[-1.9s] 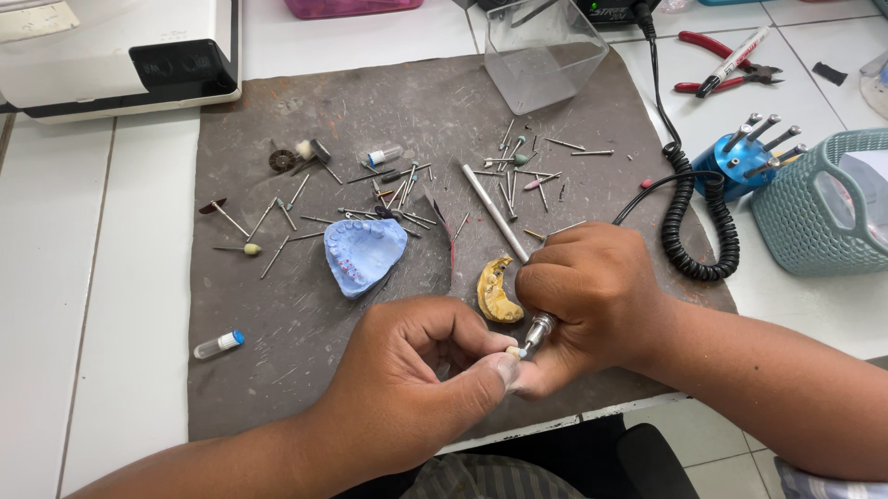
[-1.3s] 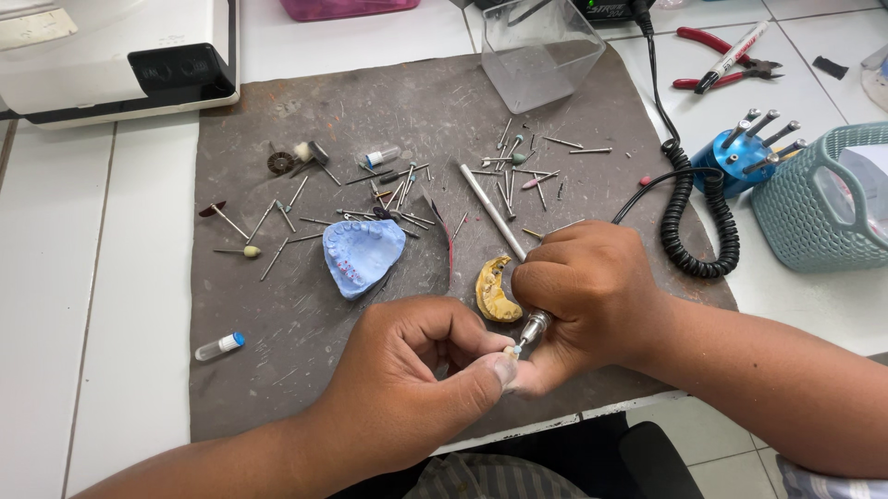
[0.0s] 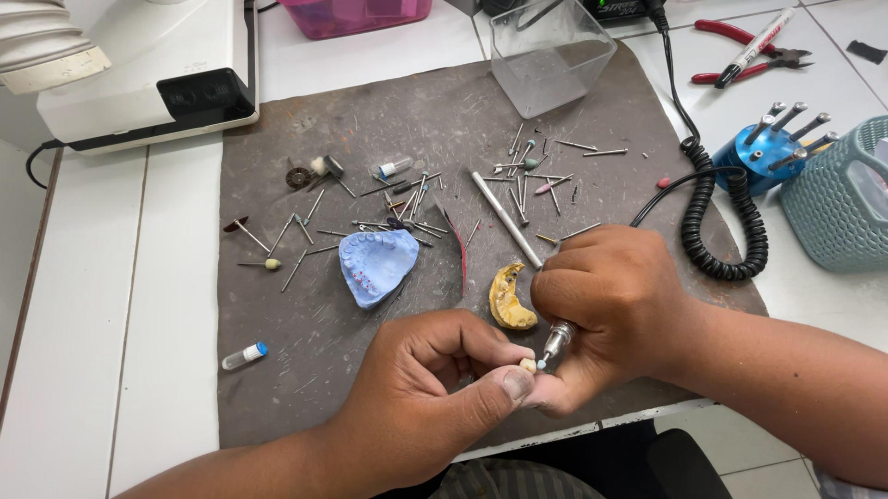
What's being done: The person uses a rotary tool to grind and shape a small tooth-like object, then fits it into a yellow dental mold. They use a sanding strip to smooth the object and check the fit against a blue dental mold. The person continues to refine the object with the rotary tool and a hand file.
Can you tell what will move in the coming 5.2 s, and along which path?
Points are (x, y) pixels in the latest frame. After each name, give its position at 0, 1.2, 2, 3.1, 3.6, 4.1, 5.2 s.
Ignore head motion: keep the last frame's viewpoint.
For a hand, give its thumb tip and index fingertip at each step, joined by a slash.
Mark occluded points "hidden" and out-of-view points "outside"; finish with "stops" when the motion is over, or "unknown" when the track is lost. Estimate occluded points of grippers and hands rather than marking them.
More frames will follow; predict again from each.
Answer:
rotary handpiece with silver tip and black body: (559, 335) (555, 337) (552, 324) (612, 369) (606, 359) (620, 266) (577, 321)
small ivory tooth prosthesis: (527, 365) (524, 365) (521, 355) (508, 333) (508, 339) (539, 242) (519, 328)
yellow dental mold: (506, 298) (506, 298) (506, 298) (506, 298) (506, 298) (506, 298) (502, 365)
left hand: (514, 383)/(522, 374) (512, 383)/(519, 372) (509, 370)/(513, 362) (503, 349)/(503, 339) (498, 357)/(489, 337) (516, 368)/(499, 258) (514, 411)/(506, 304)
right hand: (516, 374)/(579, 320) (516, 380)/(582, 323) (513, 371)/(575, 312) (518, 366)/(523, 317) (518, 356)/(529, 316) (547, 266)/(554, 238) (553, 357)/(537, 321)

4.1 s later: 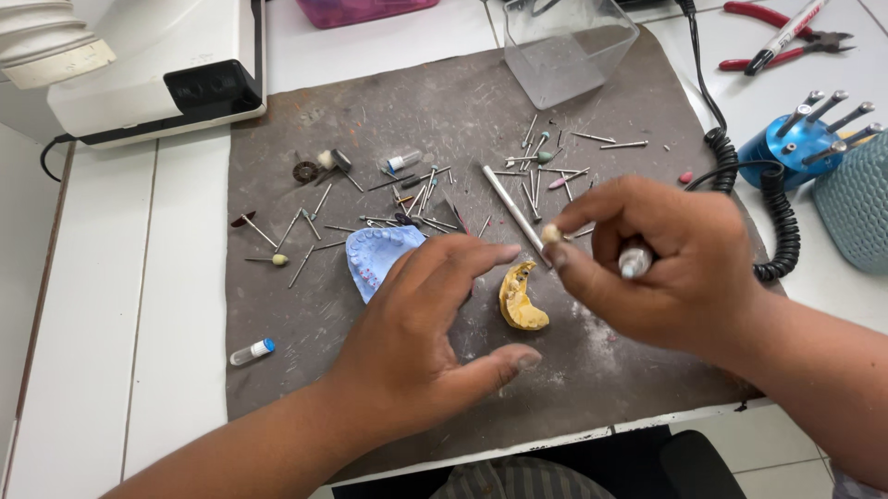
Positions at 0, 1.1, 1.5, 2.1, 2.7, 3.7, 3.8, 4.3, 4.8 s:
rotary handpiece with silver tip and black body: (635, 259) (590, 315) (582, 321) (599, 340) (601, 333) (586, 344) (581, 346) (572, 338) (598, 273)
small ivory tooth prosthesis: (551, 233) (529, 320) (524, 328) (532, 356) (531, 344) (520, 337) (516, 342) (513, 359) (525, 295)
yellow dental mold: (518, 298) (513, 357) (513, 360) (513, 365) (503, 354) (489, 333) (484, 336) (480, 342) (500, 304)
left hand: (524, 362)/(508, 250) (521, 405)/(517, 296) (521, 408)/(516, 289) (522, 399)/(521, 321) (509, 406)/(504, 309) (497, 364)/(509, 309) (495, 364)/(508, 311) (494, 375)/(506, 313) (477, 332)/(498, 267)
right hand: (559, 258)/(566, 229) (563, 351)/(548, 314) (560, 354)/(539, 319) (553, 370)/(542, 322) (549, 366)/(548, 325) (528, 368)/(540, 308) (523, 372)/(537, 309) (512, 379)/(567, 317) (581, 303)/(582, 235)

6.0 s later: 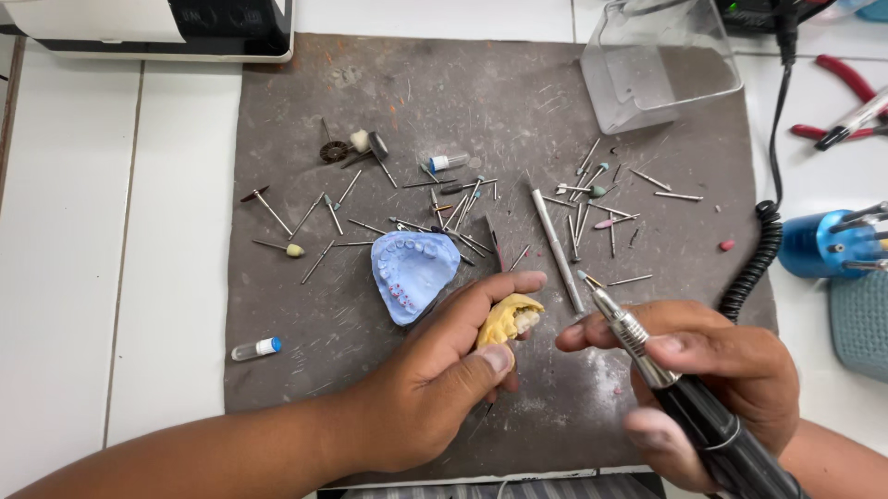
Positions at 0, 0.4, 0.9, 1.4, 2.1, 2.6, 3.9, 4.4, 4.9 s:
rotary handpiece with silver tip and black body: (683, 396) (625, 401) (602, 401) (599, 403) (594, 411) (599, 396) (603, 404) stops
yellow dental mold: (505, 319) (503, 327) (510, 327) (510, 336) (512, 336) stops
left hand: (505, 356)/(534, 286) (534, 349)/(533, 303) (538, 342)/(540, 308) (533, 361)/(533, 307) (533, 362)/(536, 303) (534, 362)/(536, 303) (541, 350)/(541, 303) (538, 362)/(536, 302) (538, 362)/(536, 299)
right hand: (636, 416)/(670, 332) (588, 412)/(609, 358) (573, 401)/(605, 374) (576, 419)/(599, 382) (580, 421)/(617, 398) (561, 406)/(588, 371) (594, 420)/(614, 393) (587, 421)/(597, 389) (585, 436)/(602, 394)

